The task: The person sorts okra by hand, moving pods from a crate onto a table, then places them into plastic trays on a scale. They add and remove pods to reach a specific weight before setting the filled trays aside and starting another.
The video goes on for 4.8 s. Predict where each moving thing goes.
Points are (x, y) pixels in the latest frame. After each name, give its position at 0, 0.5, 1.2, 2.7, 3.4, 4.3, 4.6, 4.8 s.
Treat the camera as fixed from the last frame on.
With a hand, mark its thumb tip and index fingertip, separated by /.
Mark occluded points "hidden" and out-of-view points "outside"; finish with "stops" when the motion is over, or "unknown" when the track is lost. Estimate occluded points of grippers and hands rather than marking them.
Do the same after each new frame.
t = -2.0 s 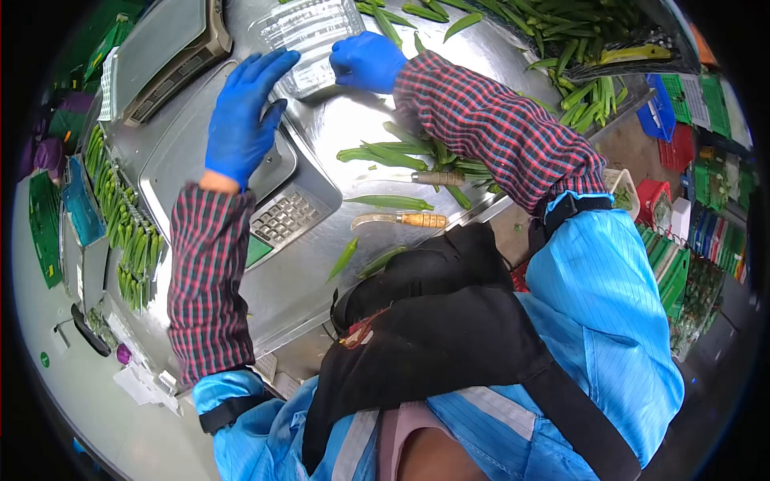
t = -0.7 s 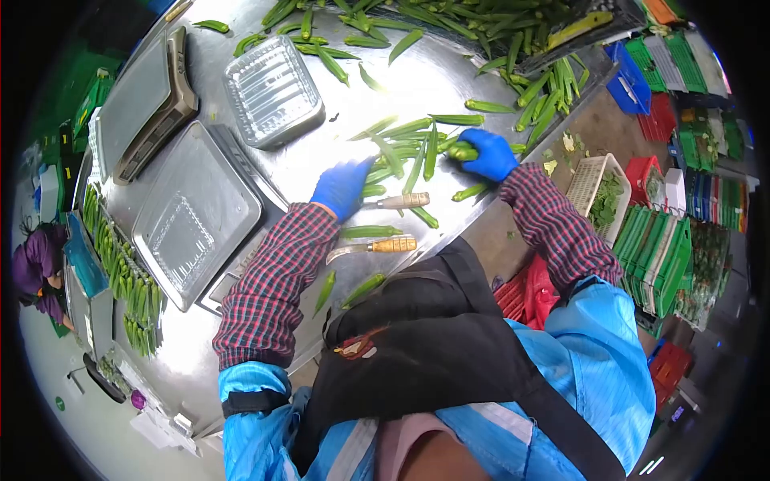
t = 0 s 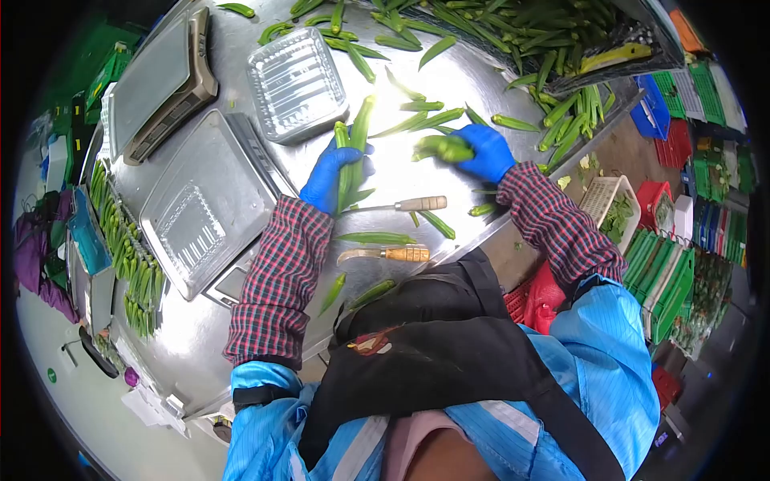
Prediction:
bunch of okra pods: (443, 149) (394, 116) (386, 221) (432, 122) (440, 131) (460, 120) (443, 105) (322, 108)
left hand: (355, 155)/(361, 134) (404, 156)/(357, 100) (406, 239)/(408, 216) (417, 122)/(422, 107) (426, 131)/(429, 119) (473, 140)/(450, 97) (453, 117)/(431, 88) (358, 127)/(320, 98)
right hand: (453, 156)/(451, 138) (382, 134)/(381, 117) (387, 252)/(385, 196) (414, 91)/(414, 66) (437, 97)/(432, 74) (467, 135)/(469, 96) (441, 112)/(436, 91) (354, 123)/(336, 85)

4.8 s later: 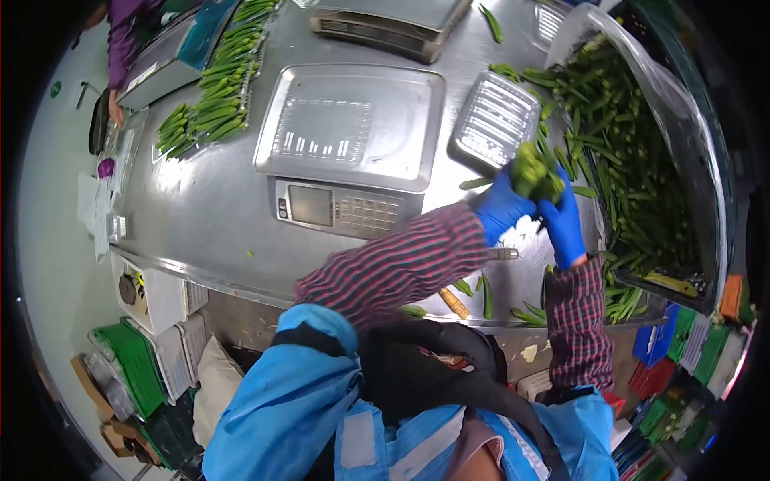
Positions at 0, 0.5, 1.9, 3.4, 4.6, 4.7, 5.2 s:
bunch of okra pods: (535, 174) (316, 119) (326, 137) stops
okra pod: hidden hidden hidden hidden hidden (341, 124) (410, 121)
left hand: (540, 206)/(532, 164) (307, 129)/(310, 113) (258, 163)/(260, 142) (262, 138)/(265, 121) (302, 147)/(302, 109) (304, 149)/(307, 111) (297, 131)/(311, 107)
right hand: (538, 200)/(544, 167) (319, 121)/(310, 97) (355, 174)/(351, 160) (436, 156)/(442, 131) (332, 134)/(319, 120) (336, 140)/(323, 127) (413, 137)/(400, 141)

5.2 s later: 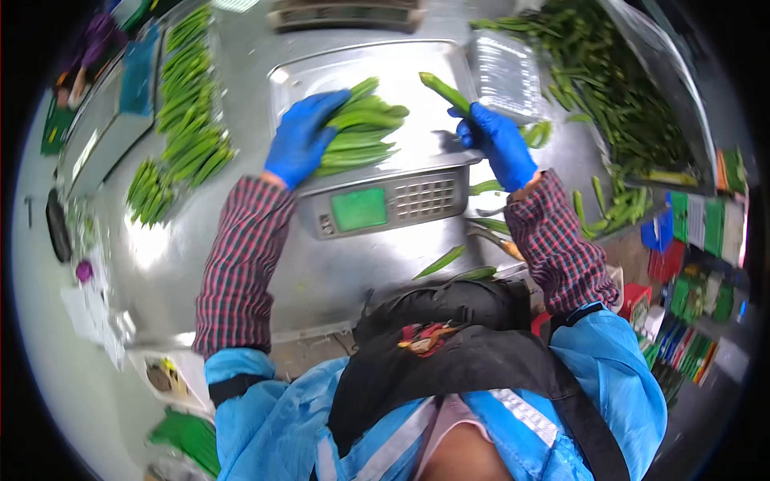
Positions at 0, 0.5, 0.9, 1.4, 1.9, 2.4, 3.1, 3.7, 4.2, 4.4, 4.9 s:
okra pod: (445, 91) (610, 208) (594, 226) stops
okra pod: hidden hidden hidden (619, 195) (568, 167) (529, 136) (362, 102) (351, 101) stops
okra pod: hidden hidden hidden hidden hidden hidden hidden hidden (347, 127) (476, 158) (609, 216)
left hand: (329, 131)/(341, 98) (341, 120)/(366, 88) (416, 124)/(411, 104) (417, 117)/(408, 86) (311, 164)/(306, 136) (262, 209)/(255, 185) (355, 140)/(327, 104) (353, 143)/(351, 103) (349, 142)/(353, 106) (351, 143)/(349, 107) (357, 122)/(353, 87)
right hand: (472, 108)/(452, 114) (618, 220)/(609, 214) (641, 216)/(643, 212) (626, 198)/(624, 189) (588, 166)/(580, 153) (556, 150)/(551, 140) (385, 104)/(376, 90) (388, 136)/(380, 110) (356, 137)/(357, 123) (360, 142)/(369, 128) (613, 213)/(606, 212)

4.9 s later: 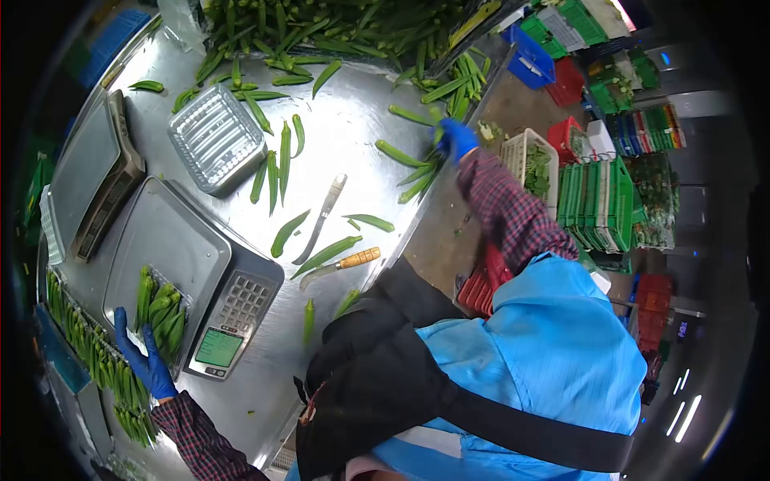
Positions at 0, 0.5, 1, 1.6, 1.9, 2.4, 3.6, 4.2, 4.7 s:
clear plastic tray: (161, 317) (161, 317) (161, 317) (161, 317) (161, 317) (161, 317) (135, 341) (174, 418) (171, 420)
bunch of okra pods: (161, 316) (161, 316) (161, 316) (161, 316) (161, 316) (161, 316) (135, 339) (174, 417) (170, 419)
okra pod: hidden (466, 77) (382, 105) (160, 309) (158, 303) (158, 303) hidden hidden hidden
left hand: (146, 327)/(124, 311) (182, 255)/(165, 228) (159, 397)/(137, 398) (171, 412)/(155, 407) (172, 405)/(156, 400) (178, 416)/(162, 412) (134, 368)/(111, 366) (167, 431)/(157, 429) (199, 418)/(160, 413)
right hand: (439, 120)/(431, 125) (457, 95)/(464, 76) (372, 111)/(367, 96) (163, 331)/(149, 326) (174, 315)/(152, 316) (225, 221)/(211, 208) (134, 290)/(129, 275) (159, 397)/(152, 384) (161, 396)/(144, 381)

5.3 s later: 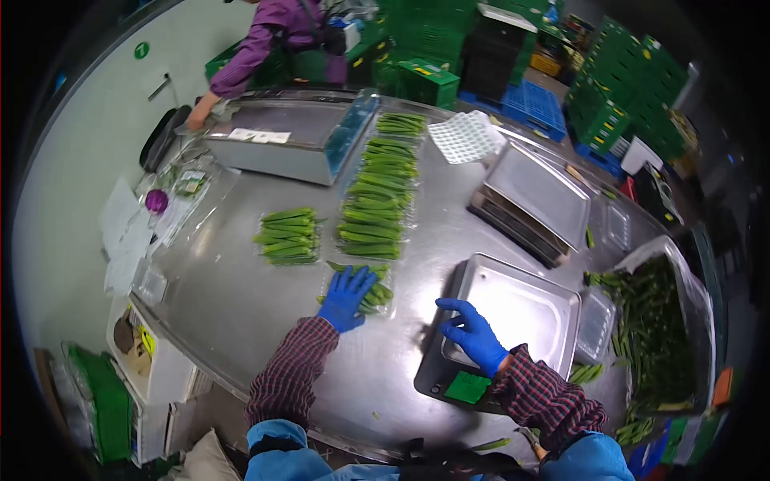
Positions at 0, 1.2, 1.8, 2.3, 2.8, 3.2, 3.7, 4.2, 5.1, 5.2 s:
clear plastic tray: (359, 290) (396, 290) (396, 290) (396, 290) (396, 290) hidden hidden hidden hidden hidden
clear plastic tray: hidden (549, 299) (534, 312) (490, 310) (476, 310) stops
bunch of okra pods: (361, 290) (396, 290) (396, 290) (396, 290) (396, 290) hidden hidden hidden hidden hidden
handful of okra pods: hidden hidden hidden hidden hidden hidden hidden (642, 336) (644, 348) (640, 354)
left hand: (361, 317)/(374, 276) (588, 369)/(607, 358) (617, 364)/(626, 362) (604, 366)/(620, 346) (635, 362)/(640, 354) (628, 363)/(630, 356) (641, 354)/(649, 337) (652, 346)/(649, 317) (654, 356)/(650, 340) (649, 362)/(648, 347)
right hand: (446, 332)/(442, 305) (585, 356)/(584, 354) (638, 375)/(655, 353) (660, 356)/(671, 340) (663, 350)/(670, 334) (662, 348)/(667, 331) (647, 366)/(663, 348) (654, 363)/(652, 361) (646, 357)/(646, 353) (649, 364)/(648, 359)

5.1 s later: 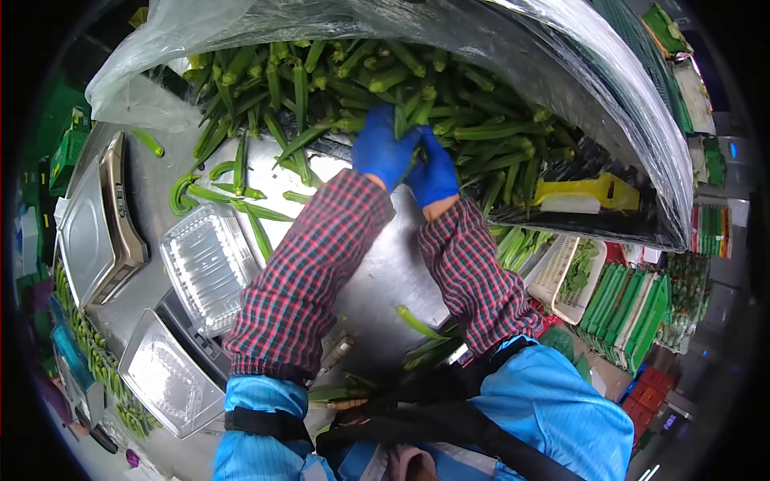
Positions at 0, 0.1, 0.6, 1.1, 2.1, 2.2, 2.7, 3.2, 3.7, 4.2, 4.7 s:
handful of okra pods: (407, 114) (406, 134) (402, 250) (389, 259) (389, 259) (389, 259) (389, 259) (389, 259) (389, 259) hidden hidden
dark green crate with plastic liner: (433, 84) (433, 84) (433, 84) (395, 21) outside (427, 13) (392, 1) outside (298, 135) (442, 32) hidden
left hand: (419, 131)/(386, 109) (416, 153)/(388, 128) (394, 273)/(380, 240) (153, 93)/(81, 64) unknown
right hand: (413, 139)/(412, 125) (425, 153)/(417, 142) (446, 253)/(459, 225) (663, 197)/(678, 179) (722, 153)/(712, 116) (703, 73)/(696, 59) outside/(616, 4) (670, 23)/(669, 46) (743, 182)/(737, 177) outside unknown

